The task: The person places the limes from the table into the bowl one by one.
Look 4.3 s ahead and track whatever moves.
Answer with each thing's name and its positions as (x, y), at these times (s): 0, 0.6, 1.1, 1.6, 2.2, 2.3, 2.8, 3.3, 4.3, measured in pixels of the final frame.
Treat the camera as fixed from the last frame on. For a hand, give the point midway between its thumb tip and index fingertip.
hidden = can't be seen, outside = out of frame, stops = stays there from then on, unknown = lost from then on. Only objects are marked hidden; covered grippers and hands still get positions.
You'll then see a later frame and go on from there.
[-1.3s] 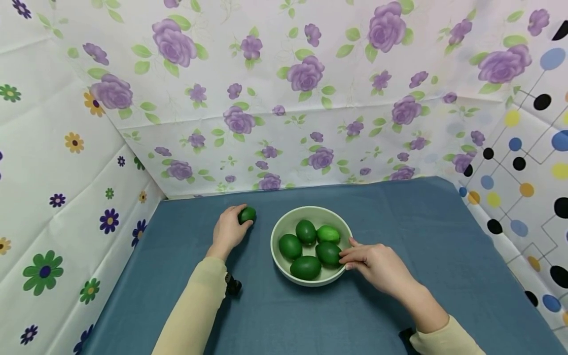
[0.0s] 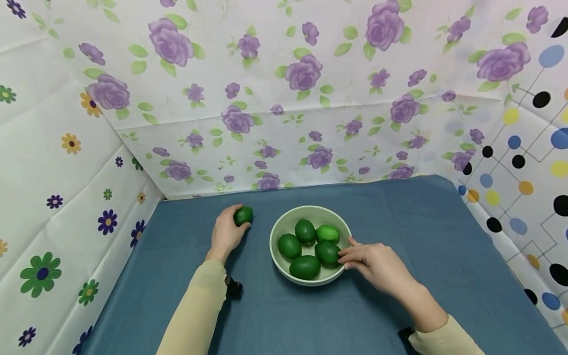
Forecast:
dark green lime: (243, 216) (245, 216) (247, 214) (255, 216) (277, 224) (282, 227) (300, 238) (305, 243) hidden
left hand: (244, 212) (246, 212) (249, 210) (257, 211) (279, 221) (283, 224) (300, 238) (307, 240) unknown

